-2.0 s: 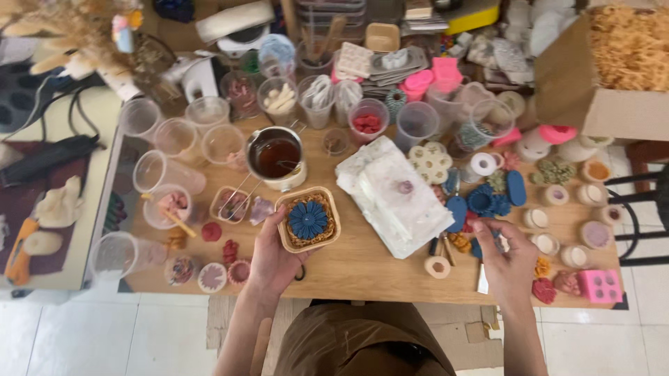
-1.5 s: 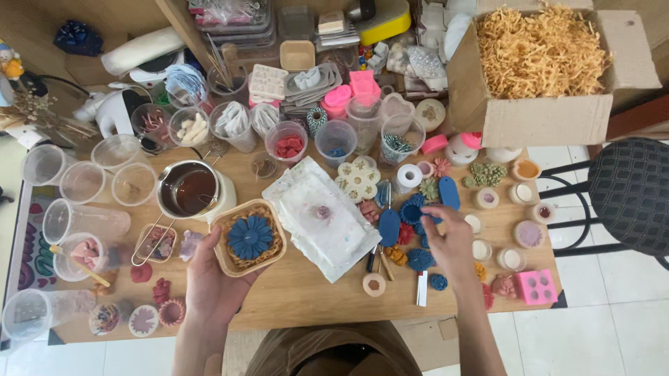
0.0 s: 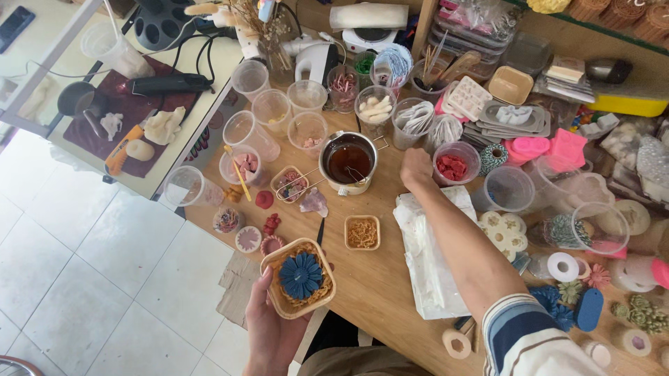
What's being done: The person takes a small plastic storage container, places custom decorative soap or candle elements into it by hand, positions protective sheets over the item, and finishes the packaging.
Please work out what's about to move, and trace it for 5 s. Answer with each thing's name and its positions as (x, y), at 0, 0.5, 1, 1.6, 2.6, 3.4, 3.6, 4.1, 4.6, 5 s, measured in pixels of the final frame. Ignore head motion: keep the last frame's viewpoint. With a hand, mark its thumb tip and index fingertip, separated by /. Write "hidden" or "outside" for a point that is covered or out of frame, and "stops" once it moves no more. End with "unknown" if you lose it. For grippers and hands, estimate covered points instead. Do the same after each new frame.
square kraft tray with blue flower candle: (299, 278) (312, 267) (325, 257) (399, 259) (425, 273) (317, 259) (327, 253) (380, 192) (355, 222) (373, 210)
round kraft paper label: hidden hidden hidden (458, 270) hidden (323, 252) (334, 247) (387, 184) (360, 215) (378, 202)
left hand: (266, 270)/(294, 248) (281, 254)/(311, 240) (296, 245)/(325, 237) (377, 244)/(399, 241) (418, 291)/(424, 244) (297, 250)/(319, 249) (307, 243)/(328, 241) (364, 182)/(383, 175) (340, 210)/(339, 208) (356, 199)/(358, 195)
right hand: (411, 160)/(410, 160) (411, 164)/(409, 165) (419, 164)/(419, 165) (474, 274)/(475, 249) (433, 278)/(434, 265) (428, 284)/(431, 279) (457, 270)/(461, 263) (535, 96)/(540, 89) (528, 67)/(524, 64) (533, 70)/(530, 63)

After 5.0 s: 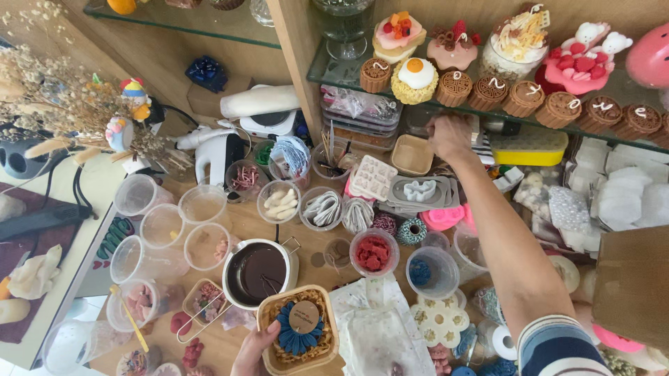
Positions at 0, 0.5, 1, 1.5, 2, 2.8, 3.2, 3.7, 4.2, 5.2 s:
square kraft tray with blue flower candle: (298, 329) (296, 333) (304, 337) (308, 336) (353, 356) outside (372, 373) outside stops
round kraft paper label: (303, 316) (302, 322) (309, 325) (314, 323) (360, 347) outside outside hidden hidden hidden
clear square plastic lid: hidden hidden hidden hidden (443, 206) outside outside outside outside outside
nested clear plastic lids: hidden hidden hidden hidden (446, 204) outside outside outside outside outside
left hand: (273, 326)/(281, 311) (273, 326)/(279, 312) (283, 328)/(282, 315) (284, 326)/(288, 311) (329, 334)/(340, 324) outside (359, 361)/(351, 333) outside outside outside
right hand: (433, 141)/(429, 133) (455, 108)/(463, 95) (432, 134)/(430, 130) (429, 137)/(434, 134) (482, 192)/(475, 190) outside outside outside outside outside

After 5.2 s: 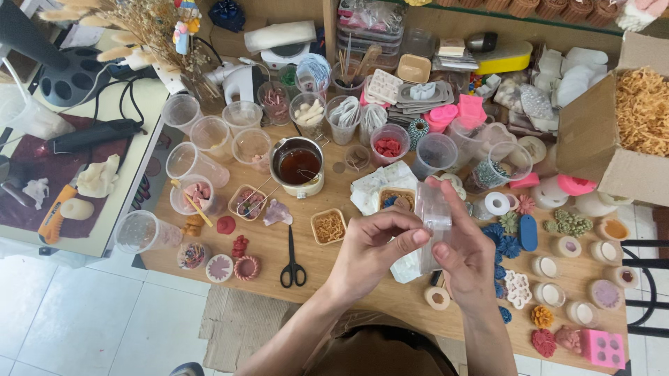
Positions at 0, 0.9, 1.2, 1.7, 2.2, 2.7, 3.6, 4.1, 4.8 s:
clear square plastic lid: (430, 226) (418, 228) (416, 227) (416, 231) (366, 223) (288, 245) (309, 206) (378, 219) (431, 242)
nested clear plastic lids: (436, 225) (423, 228) (421, 226) (427, 231) (380, 218) (311, 227) (330, 187) (389, 211) (438, 236)
left hand: (421, 238)/(425, 234) (408, 240)/(404, 236) (407, 244)/(401, 241) (416, 255)/(406, 249) (369, 237)/(370, 232) (288, 245)/(290, 239) (293, 216)/(300, 212) (364, 225)/(370, 221) (422, 245)/(426, 241)
right hand: (436, 247)/(444, 185) (428, 241)/(425, 191) (410, 265)/(419, 196) (427, 270)/(414, 205) (375, 248)/(361, 189) (300, 251)/(269, 208) (315, 214)/(295, 168) (377, 236)/(372, 184) (435, 263)/(428, 198)

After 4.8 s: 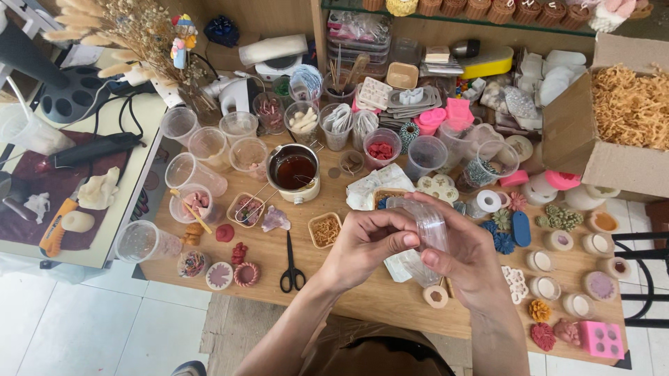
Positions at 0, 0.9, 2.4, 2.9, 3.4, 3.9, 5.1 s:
square kraft tray with blue flower candle: (389, 201) (389, 201) (389, 201) (389, 201) (391, 206) (388, 207) (392, 227)
round kraft paper label: (395, 197) (395, 197) (395, 197) hidden hidden hidden (393, 219)
clear square plastic lid: (421, 238) (391, 209) (344, 192) (401, 205) (391, 205) (388, 205) (393, 226)
nested clear plastic lids: (431, 235) (413, 217) (407, 48) stops
left hand: (413, 241)/(417, 238) (406, 249)/(397, 240) (312, 191)/(317, 187) (375, 196)/(382, 197) (372, 206)/(373, 203) (371, 204)/(374, 202) (360, 207)/(387, 193)
right hand: (425, 258)/(417, 198) (421, 253)/(412, 195) (405, 87)/(411, 77) (410, 237)/(416, 177) (399, 232)/(394, 187) (395, 234)/(391, 184) (404, 265)/(384, 188)

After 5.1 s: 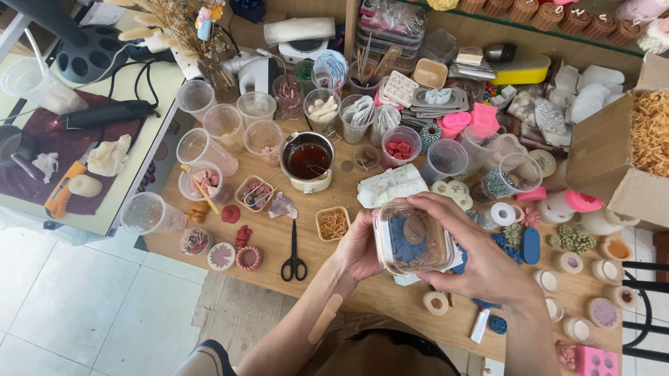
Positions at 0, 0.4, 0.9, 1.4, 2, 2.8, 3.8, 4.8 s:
square kraft tray with blue flower candle: (412, 238) (414, 223) (431, 219) (432, 229) (426, 244) (404, 230) (402, 235) (360, 272)
round kraft paper label: (414, 230) (426, 214) (436, 210) (438, 219) (433, 232) (411, 220) (409, 227) hidden
clear square plastic lid: (413, 237) (422, 218) (436, 217) (435, 227) (427, 243) (404, 228) (403, 234) (360, 271)
left hand: (379, 213)/(408, 201) (378, 212)/(420, 200) (397, 221)/(425, 192) (393, 199)/(432, 197) (390, 212)/(429, 207) (373, 189)/(424, 193) (372, 192)/(414, 199) (261, 240)/(274, 236)
right hand: (422, 281)/(410, 199) (429, 262)/(430, 182) (432, 267)/(441, 180) (427, 276)/(430, 196) (427, 293)/(415, 210) (424, 276)/(453, 183) (396, 280)/(416, 205) (351, 293)/(366, 262)

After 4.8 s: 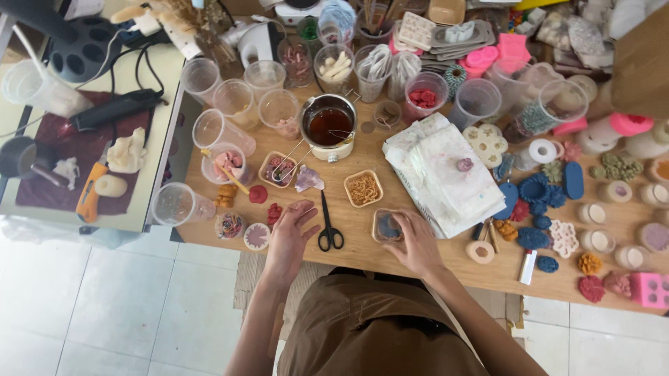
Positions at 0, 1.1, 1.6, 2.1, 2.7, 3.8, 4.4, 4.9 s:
green and white twine bundle: (534, 120) (534, 120) (534, 120) (534, 120) (548, 104) (460, 128) (338, 134) (263, 189)
left hand: (293, 208)/(304, 203) (346, 115)/(349, 112) (346, 132)/(351, 129) (399, 141)/(401, 136) (552, 123)/(547, 122) (464, 101)/(474, 96) (349, 129)/(347, 119) (280, 184)/(277, 159)
right hand: (387, 248)/(398, 215) (492, 90)/(493, 86) (479, 59)/(477, 55) (541, 104)/(547, 99) (554, 96)/(564, 92) (502, 87)/(497, 84) outside (558, 94)/(561, 97)

